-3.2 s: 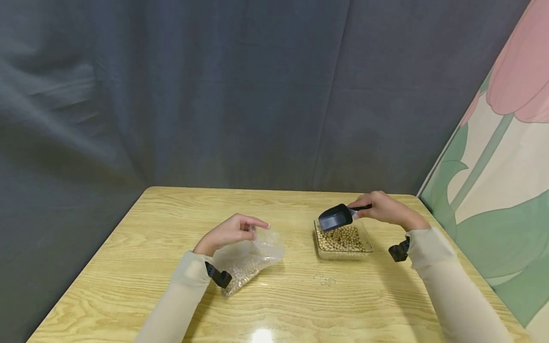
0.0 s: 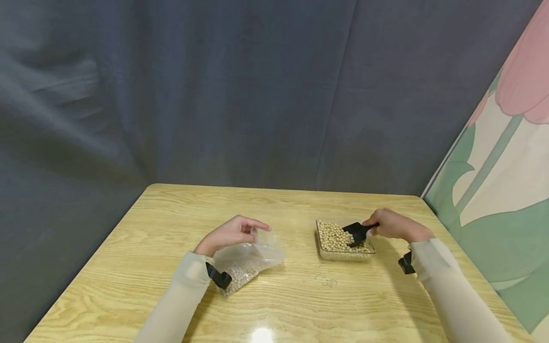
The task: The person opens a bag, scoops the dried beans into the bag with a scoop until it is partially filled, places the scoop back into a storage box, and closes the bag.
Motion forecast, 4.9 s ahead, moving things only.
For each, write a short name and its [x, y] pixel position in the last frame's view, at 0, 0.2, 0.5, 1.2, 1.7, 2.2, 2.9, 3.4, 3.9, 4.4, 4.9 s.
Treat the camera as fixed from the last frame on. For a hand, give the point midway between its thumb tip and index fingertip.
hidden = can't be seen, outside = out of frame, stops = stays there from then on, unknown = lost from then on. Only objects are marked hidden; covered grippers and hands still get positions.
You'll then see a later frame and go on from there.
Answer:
right hand: [370, 231] [369, 229] [368, 228] [363, 234] [361, 235] [360, 237] [357, 236] [358, 233] [359, 232] stops

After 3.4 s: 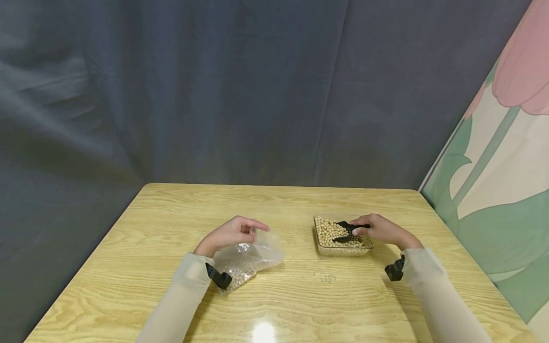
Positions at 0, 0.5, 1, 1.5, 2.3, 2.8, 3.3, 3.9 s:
black plastic scoop: [345, 232] [345, 231] [346, 231] [346, 229] [346, 227] [347, 225] [346, 220] [340, 215]
right hand: [356, 228] [358, 227] [359, 227] [361, 225] [364, 225] [364, 223] [365, 219] [359, 213]

